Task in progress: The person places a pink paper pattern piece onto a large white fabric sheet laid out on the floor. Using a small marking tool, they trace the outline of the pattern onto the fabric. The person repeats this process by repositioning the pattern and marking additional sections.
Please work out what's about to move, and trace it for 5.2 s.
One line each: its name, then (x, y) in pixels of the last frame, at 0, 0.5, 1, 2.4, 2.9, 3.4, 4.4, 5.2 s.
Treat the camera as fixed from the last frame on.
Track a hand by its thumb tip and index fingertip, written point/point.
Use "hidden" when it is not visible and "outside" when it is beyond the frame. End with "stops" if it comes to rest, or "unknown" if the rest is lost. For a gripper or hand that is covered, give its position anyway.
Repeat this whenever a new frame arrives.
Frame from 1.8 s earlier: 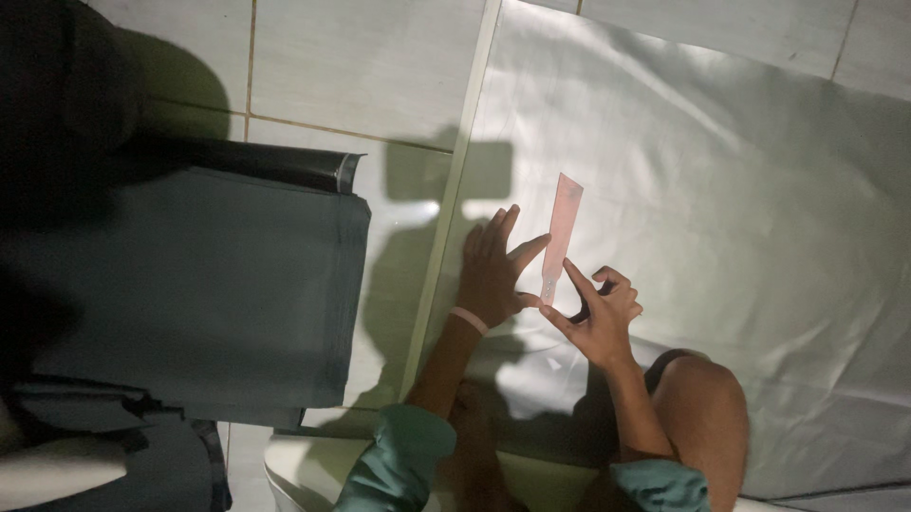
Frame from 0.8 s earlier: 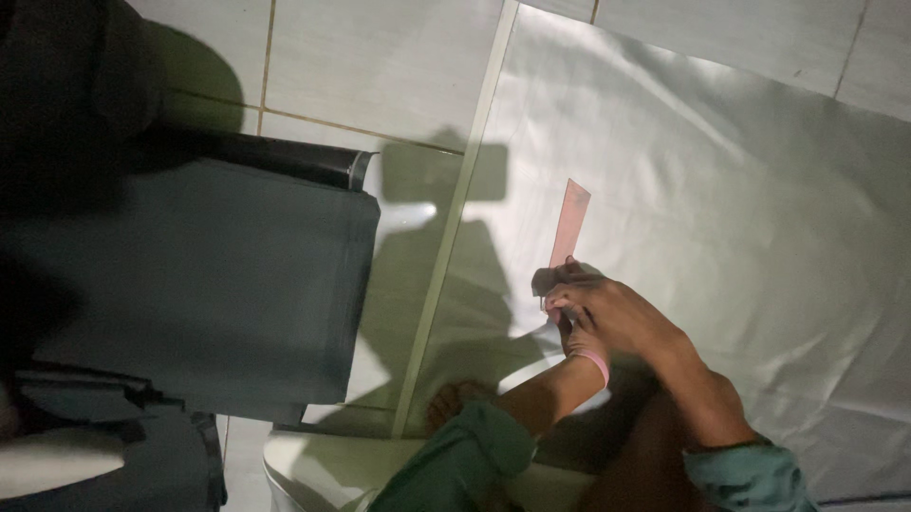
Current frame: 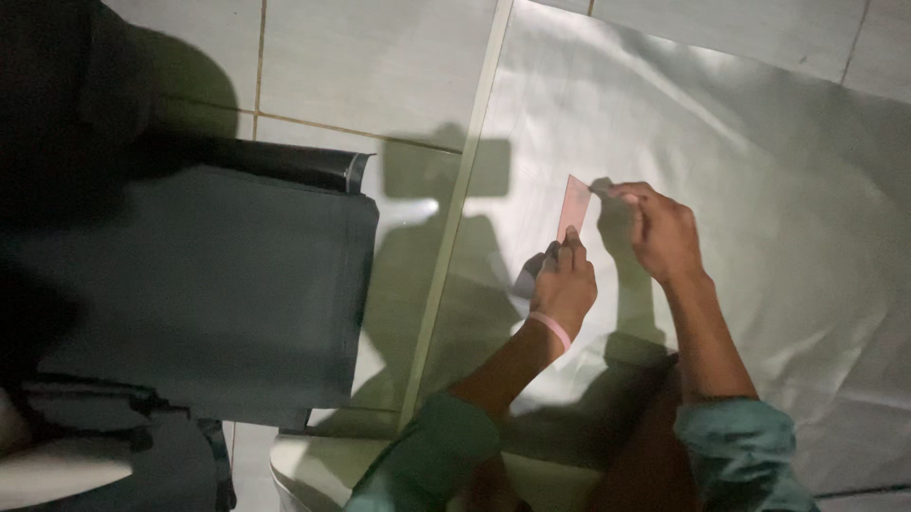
long pink paper pattern piece: (568, 236) (570, 234) (570, 241) (546, 243) (512, 251) (584, 278) stops
small marking tool: (605, 192) (570, 313) (584, 320) (610, 303) (615, 296) (609, 326) (632, 334) (626, 331)
left hand: (576, 274)/(574, 251) (556, 263)/(557, 260) (556, 264)/(557, 262) (548, 259)/(549, 253) (543, 249)/(538, 242) (576, 276)/(569, 249) (565, 327)/(576, 261) (579, 302)/(577, 268)
right hand: (631, 196)/(614, 189) (589, 330)/(583, 313) (605, 334)/(588, 316) (640, 312)/(624, 303) (647, 313)/(635, 304) (606, 336)/(612, 317) (569, 351)/(595, 307) (563, 348)/(588, 306)

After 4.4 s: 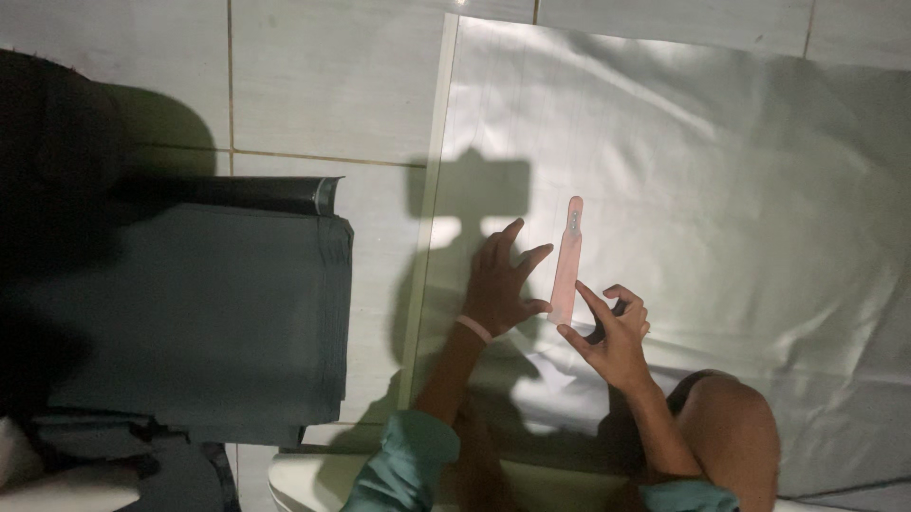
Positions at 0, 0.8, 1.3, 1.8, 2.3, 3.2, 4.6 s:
long pink paper pattern piece: (568, 262) (563, 258) (566, 252) (552, 252) (556, 262) (558, 262) (551, 249)
small marking tool: (616, 309) (611, 306) (607, 304) (601, 305) (601, 304) (602, 307) (540, 245)
left hand: (549, 312)/(547, 246) (558, 286)/(550, 253) (565, 276)/(555, 255) (579, 278)/(560, 259) (541, 306)/(546, 244) (544, 312)/(547, 243) (541, 310)/(555, 287)
right hand: (559, 336)/(576, 288) (554, 333)/(571, 288) (554, 335)/(567, 290) (569, 323)/(584, 283) (550, 334)/(569, 287) (550, 332)/(567, 288) (562, 271)/(545, 264)

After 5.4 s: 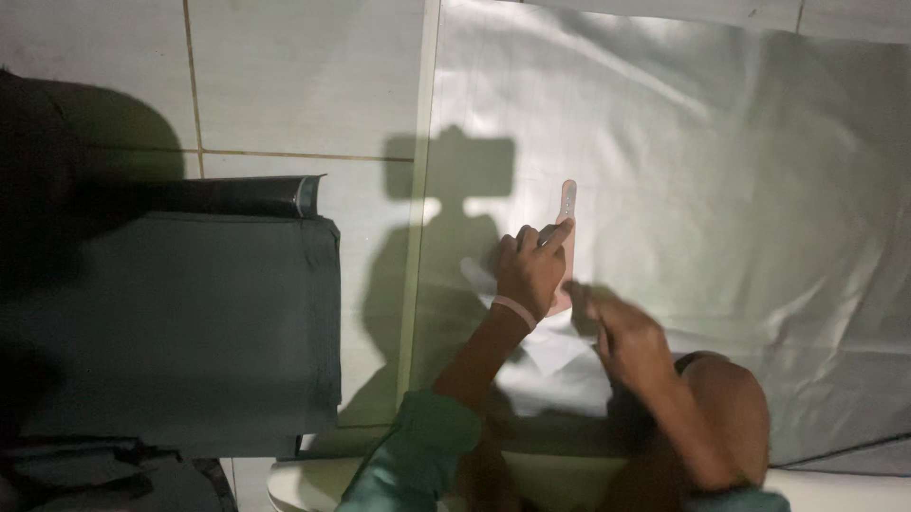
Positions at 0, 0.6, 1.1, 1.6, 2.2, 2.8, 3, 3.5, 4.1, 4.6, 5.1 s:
long pink paper pattern piece: (565, 246) (566, 252) (561, 246) (557, 245) (553, 244) (556, 240) (556, 242) (521, 249) (577, 256) (629, 234) (627, 213)
small marking tool: (582, 306) (604, 312) (576, 220) (578, 207) (572, 200) (577, 188) (581, 189) (642, 201) (747, 294) (681, 271) (678, 254)
left hand: (549, 268)/(551, 258) (550, 282)/(557, 256) (557, 262)/(557, 258) (557, 266)/(566, 258) (546, 271)/(559, 256) (543, 291)/(566, 251) (542, 291)/(568, 252) (530, 282)/(523, 259) (564, 264)/(570, 266) (605, 270)/(606, 211) (614, 267)/(619, 196)
right hand: (605, 317)/(594, 298) (624, 327)/(610, 319) (601, 230)/(588, 221) (600, 213)/(588, 202) (594, 199)/(582, 200) (598, 195)/(586, 186) (601, 191)/(591, 187) (648, 207)/(637, 197) (758, 319)/(745, 304) (624, 304)/(637, 253) (616, 289)/(634, 238)

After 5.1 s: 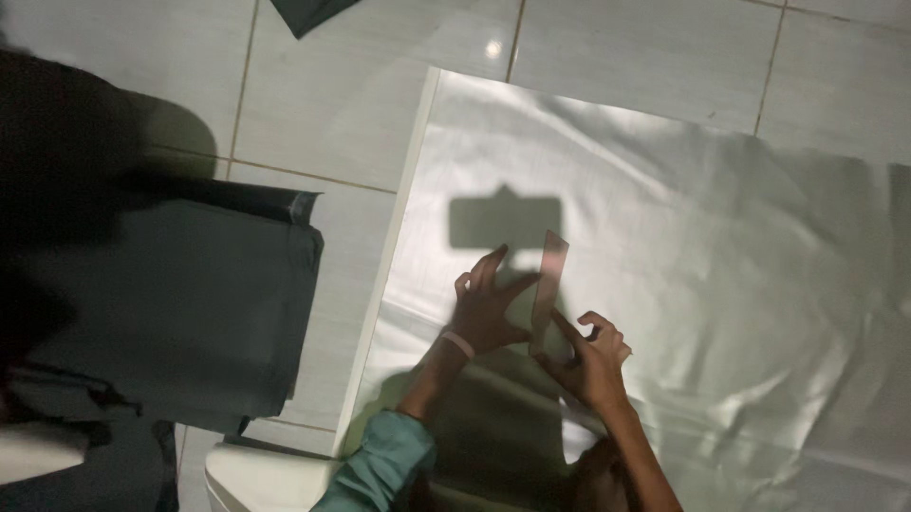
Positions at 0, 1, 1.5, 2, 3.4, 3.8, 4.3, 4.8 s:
small marking tool: (592, 334) (590, 330) (542, 301) hidden (555, 370) (548, 378) (554, 378) (552, 370)
left hand: (534, 341)/(537, 276) (533, 338)/(538, 270) (532, 339)/(542, 315) (538, 340)/(530, 327) (542, 344)/(550, 305) (542, 335)/(548, 308) (545, 345)/(544, 334) (543, 369)/(554, 306)
right hand: (536, 363)/(554, 316) (538, 357)/(553, 310) (570, 316)/(559, 308) (530, 356)/(519, 348) (573, 385)/(558, 355) (575, 404)/(555, 384) (577, 396)/(559, 377) (580, 388)/(574, 379)

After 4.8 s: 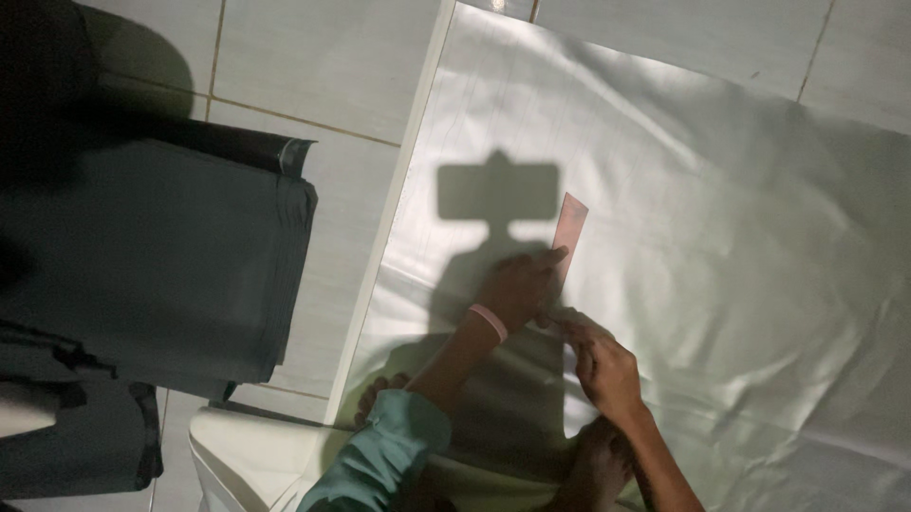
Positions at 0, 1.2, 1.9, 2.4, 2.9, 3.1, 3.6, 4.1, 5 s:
long pink paper pattern piece: (562, 255) (532, 255) (586, 299) (588, 294) (584, 276) (584, 274) (583, 274) (580, 273) (573, 267)
small marking tool: (557, 321) (587, 312) (629, 345) (627, 348) (623, 328) (624, 326) (620, 327) (616, 330) (615, 321)
left hand: (547, 321)/(561, 255) (548, 305)/(548, 272) (578, 309)/(574, 285) (562, 322)/(566, 256) (558, 325)/(567, 272) (557, 324)/(568, 272) (556, 322)/(569, 273) (557, 326)/(568, 277) (574, 293)/(569, 282)
right hand: (584, 340)/(579, 331) (613, 321)/(596, 314) (602, 352)/(624, 322) (577, 361)/(592, 321) (574, 344)/(588, 305) (574, 344)/(588, 304) (574, 345)/(586, 307) (571, 347)/(584, 306) (588, 320)/(599, 294)

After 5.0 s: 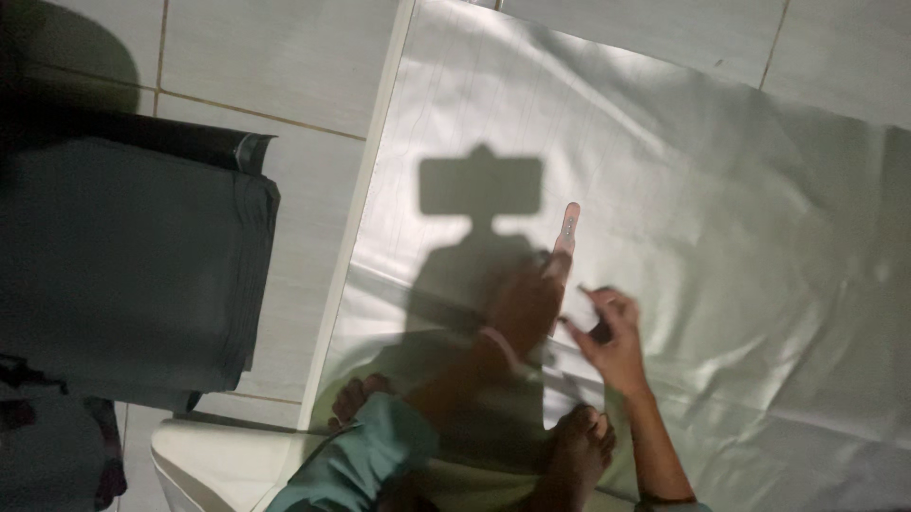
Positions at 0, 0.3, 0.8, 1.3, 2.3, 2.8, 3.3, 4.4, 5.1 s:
long pink paper pattern piece: (559, 267) (548, 258) (547, 261) (557, 264) (560, 266) (562, 257) (565, 262) (554, 311) (904, 4)
small marking tool: (599, 323) (596, 297) (592, 254) (587, 210) (565, 343) (583, 235) (589, 229) hidden hidden
left hand: (559, 293)/(555, 282) (541, 322)/(549, 300) (543, 326)/(549, 303) (572, 285)/(561, 253) (543, 290)/(542, 283) (551, 284)/(557, 276) (553, 290)/(566, 279) (564, 312)/(553, 293) (767, 198)/(759, 150)
right hand: (572, 321)/(584, 295) (573, 301)/(554, 293) (560, 296)/(540, 288) (610, 220)/(591, 212) (586, 364)/(575, 347) (601, 251)/(591, 241) (608, 239)/(596, 231) (681, 345)/(676, 341) (726, 314)/(747, 301)

